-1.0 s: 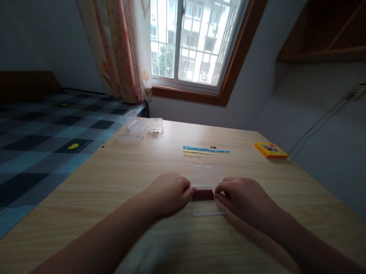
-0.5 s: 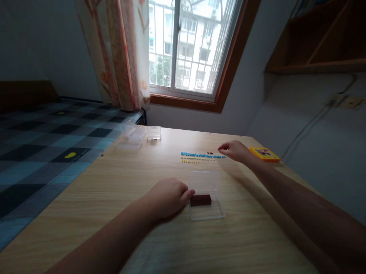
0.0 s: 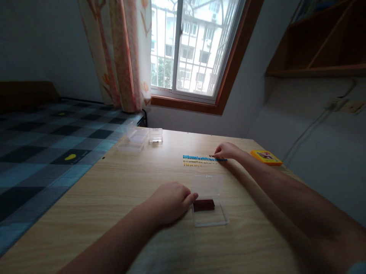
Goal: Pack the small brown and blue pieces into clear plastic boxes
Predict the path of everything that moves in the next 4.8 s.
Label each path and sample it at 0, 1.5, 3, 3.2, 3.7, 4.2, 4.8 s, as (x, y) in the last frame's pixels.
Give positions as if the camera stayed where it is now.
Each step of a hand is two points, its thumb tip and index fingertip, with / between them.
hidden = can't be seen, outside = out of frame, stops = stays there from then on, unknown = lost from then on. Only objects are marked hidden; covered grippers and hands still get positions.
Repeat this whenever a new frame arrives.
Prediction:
small brown piece: (214, 156) (216, 208) (216, 207) (216, 207) (216, 207) (216, 207) hidden
small brown piece: (212, 156) (212, 156) (212, 156) (212, 156) (213, 156) (217, 151) (219, 209)
right hand: (215, 156)/(216, 155) (225, 208)/(220, 215) (229, 189)/(227, 194) (231, 164)/(231, 167) (213, 155)/(215, 155) (218, 152)/(220, 154) (225, 211)/(224, 218)

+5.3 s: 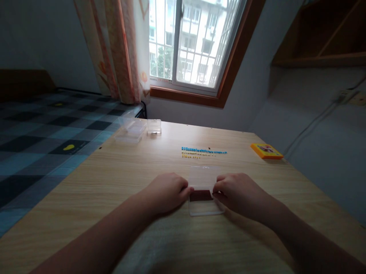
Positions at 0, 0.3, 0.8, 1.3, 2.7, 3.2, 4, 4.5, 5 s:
small brown piece: (213, 196) (213, 196) (213, 196) (213, 197) (213, 197) (213, 196) (220, 166) (211, 193) (211, 193)
right hand: (221, 194)/(218, 201) (220, 194)/(217, 199) (219, 194)/(218, 200) (220, 195)/(217, 200) (220, 195)/(218, 201) (218, 194)/(218, 200) (222, 168)/(221, 171) (220, 196)/(216, 203) (221, 197)/(221, 205)

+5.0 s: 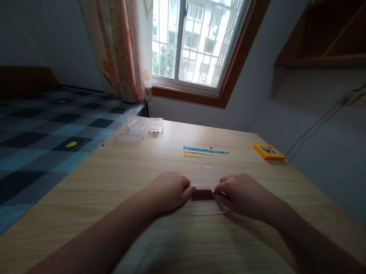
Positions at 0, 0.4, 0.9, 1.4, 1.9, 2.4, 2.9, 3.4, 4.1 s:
small brown piece: (211, 148) (211, 148) (211, 148) (211, 148) (211, 148) (211, 148) (212, 145) (226, 197) (213, 196)
right hand: (223, 196)/(223, 204) (219, 193)/(222, 202) (221, 196)/(223, 203) (221, 196)/(223, 204) (227, 173)/(222, 175) (214, 145)/(214, 146) (213, 145)/(215, 145) (229, 196)/(224, 201) (220, 195)/(218, 200)

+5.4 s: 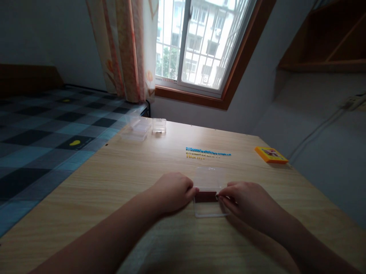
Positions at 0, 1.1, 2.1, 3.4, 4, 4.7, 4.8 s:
clear hinged plastic box: (211, 202) (211, 202) (211, 202) (210, 196) (206, 193) (209, 190) (212, 188)
left hand: (196, 190)/(187, 198) (196, 190)/(186, 198) (198, 181)/(193, 167) (202, 216)/(209, 200) (198, 205)/(205, 200) (197, 176)/(200, 171) (193, 165)/(193, 164)
right hand: (226, 198)/(225, 208) (225, 199)/(229, 210) (230, 169)/(222, 158) (231, 208)/(223, 201) (227, 212)/(219, 200) (225, 206)/(214, 187) (228, 205)/(217, 184)

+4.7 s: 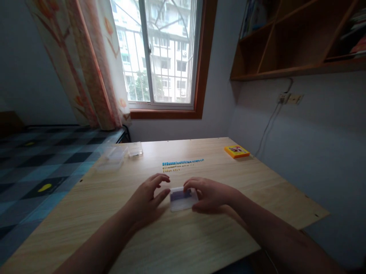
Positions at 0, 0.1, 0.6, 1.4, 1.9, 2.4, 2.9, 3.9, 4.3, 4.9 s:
clear hinged plastic box: (184, 199) (186, 196) (216, 184) (236, 191) (244, 157) (243, 144) (241, 146) stops
left hand: (167, 189)/(170, 185) (162, 181)/(164, 180) (158, 176)/(157, 179) (158, 177)/(156, 178) (159, 177)/(157, 179) (159, 177)/(157, 180) (159, 177)/(158, 180) (159, 178)/(158, 180) (159, 177)/(159, 180) (148, 174)/(148, 175)
right hand: (196, 209)/(185, 195) (198, 207)/(187, 192) (227, 193)/(217, 176) (254, 198)/(232, 179) (249, 162)/(244, 152) (242, 144)/(245, 142) (241, 147)/(243, 144) (238, 149)/(249, 142) (241, 152)/(256, 146) (229, 186)/(229, 169)

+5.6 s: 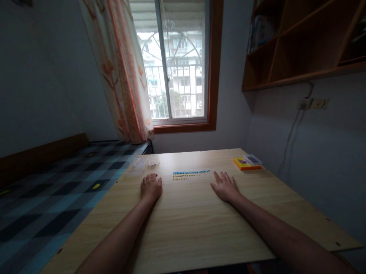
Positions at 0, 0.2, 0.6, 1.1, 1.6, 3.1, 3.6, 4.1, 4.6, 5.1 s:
empty clear hinged plastic box: (136, 169) (136, 169) (136, 169) (136, 169) (136, 169) (139, 169) (180, 177) (185, 196) (186, 198) (186, 198)
left hand: (160, 179)/(156, 176) (159, 177)/(155, 174) (157, 177)/(151, 174) (156, 177)/(148, 174) (157, 176)/(148, 173) (145, 171)/(140, 168) (179, 184)/(177, 183) (182, 203)/(180, 202) (175, 181)/(169, 191) (175, 195)/(168, 200)

